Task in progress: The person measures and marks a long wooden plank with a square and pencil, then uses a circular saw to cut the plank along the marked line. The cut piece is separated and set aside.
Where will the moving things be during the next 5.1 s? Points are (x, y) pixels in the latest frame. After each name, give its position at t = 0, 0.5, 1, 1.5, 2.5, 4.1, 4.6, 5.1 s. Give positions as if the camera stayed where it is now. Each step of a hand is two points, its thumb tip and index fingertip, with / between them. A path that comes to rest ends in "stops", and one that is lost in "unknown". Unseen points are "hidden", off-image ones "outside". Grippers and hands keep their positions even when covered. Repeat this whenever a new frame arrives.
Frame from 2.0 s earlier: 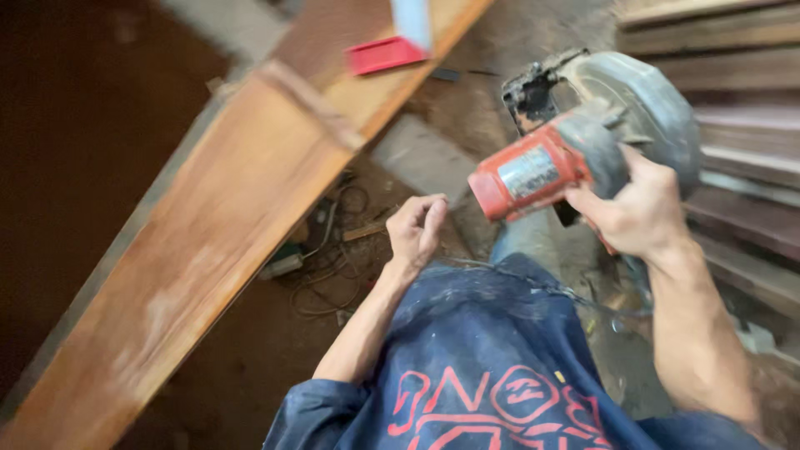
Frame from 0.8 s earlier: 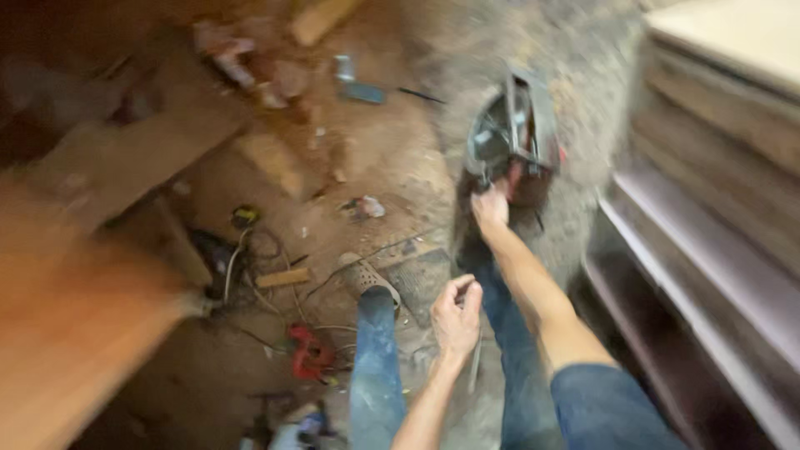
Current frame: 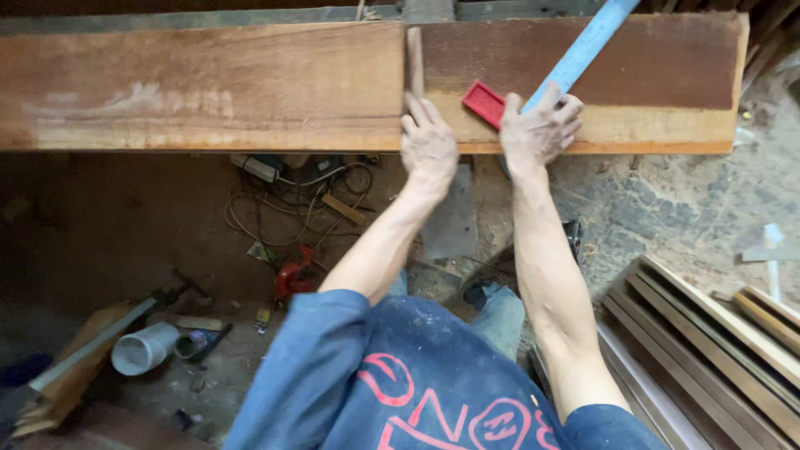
try square with red handle: (550, 90) (544, 91) (535, 78) (340, 81) (311, 68) hidden hidden (337, 105)
short pencil: hidden (442, 198) (369, 107) outside hidden hidden hidden hidden
left hand: (433, 131)/(418, 98) (448, 204)/(439, 188) (374, 118)/(363, 103) (205, 10)/outside (417, 150)/(394, 127) unknown
right hand: (517, 100)/(559, 80) (513, 108)/(548, 111) (500, 99)/(539, 102) (330, 93)/(349, 85) (383, 164)/(396, 161) (403, 156)/(402, 136) (409, 154)/(404, 147) (402, 155)/(403, 139)

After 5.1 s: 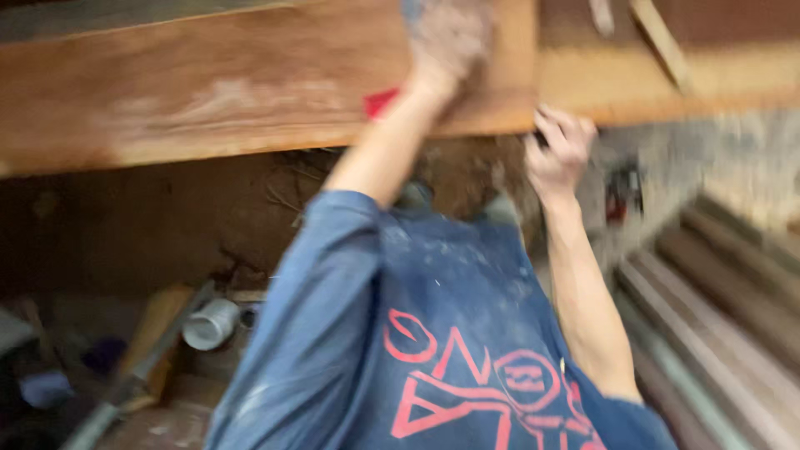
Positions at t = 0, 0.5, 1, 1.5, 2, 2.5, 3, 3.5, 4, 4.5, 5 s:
try square with red handle: (402, 69) (389, 94) stops
short yellowish wooden board: hidden (160, 336) (160, 336) (160, 336) (160, 336) (154, 344) (88, 331) outside (21, 182) (225, 102) (229, 143)
left hand: (516, 28)/outside (362, 208)/(344, 204) (324, 323)/(330, 316) (237, 358)/(243, 353) (84, 348)/(92, 349) (142, 359)/(146, 381) (76, 333)/(73, 349) outside (94, 209)/(101, 189) (262, 142)/(274, 144) (263, 223)/(269, 226)
right hand: (532, 137)/(539, 120) (421, 202)/(418, 189) (298, 284)/(305, 275) (204, 330)/(208, 320) (128, 305)/(134, 299) (126, 307)/(129, 306) (64, 328)/(70, 323) outside (159, 201)/(194, 182) (355, 216)/(372, 211) (359, 302)/(365, 296)

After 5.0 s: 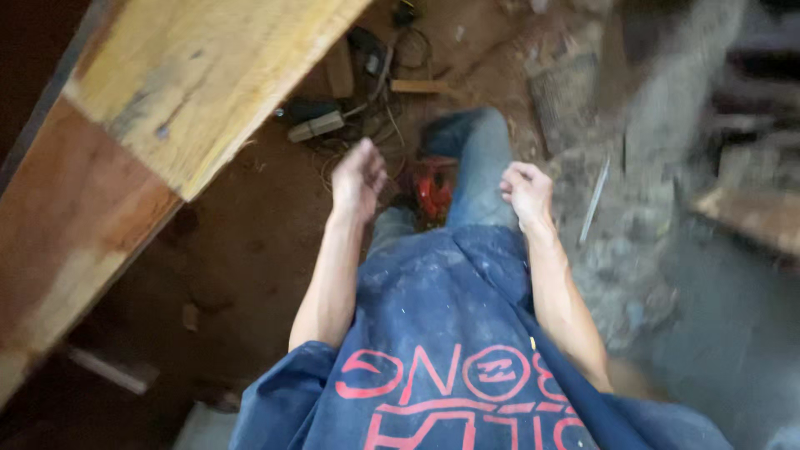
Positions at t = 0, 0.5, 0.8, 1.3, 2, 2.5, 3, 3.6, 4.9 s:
short yellowish wooden board: (206, 69) (206, 69) (206, 69) (206, 69) (206, 69) (206, 69) (206, 69) (206, 69) (255, 24)
yellow and black tape measure: (404, 13) (404, 13) (404, 13) (404, 13) (402, 15) (420, 74) (486, 14) outside outside
left hand: (364, 142)/(369, 146) (435, 106)/(437, 108) (452, 101)/(452, 104) (421, 117)/(419, 118) (383, 81)/(371, 81) (392, 85)/(405, 76) (454, 20)/(448, 8) (202, 132)/(221, 137) (339, 27)/(284, 30)
right hand: (508, 171)/(509, 165) (492, 46)/(489, 47) (480, 61)/(483, 57) (442, 69)/(442, 64) (415, 18)/(410, 0) (426, 85)/(409, 62) (479, 21)/(446, 15) outside outside

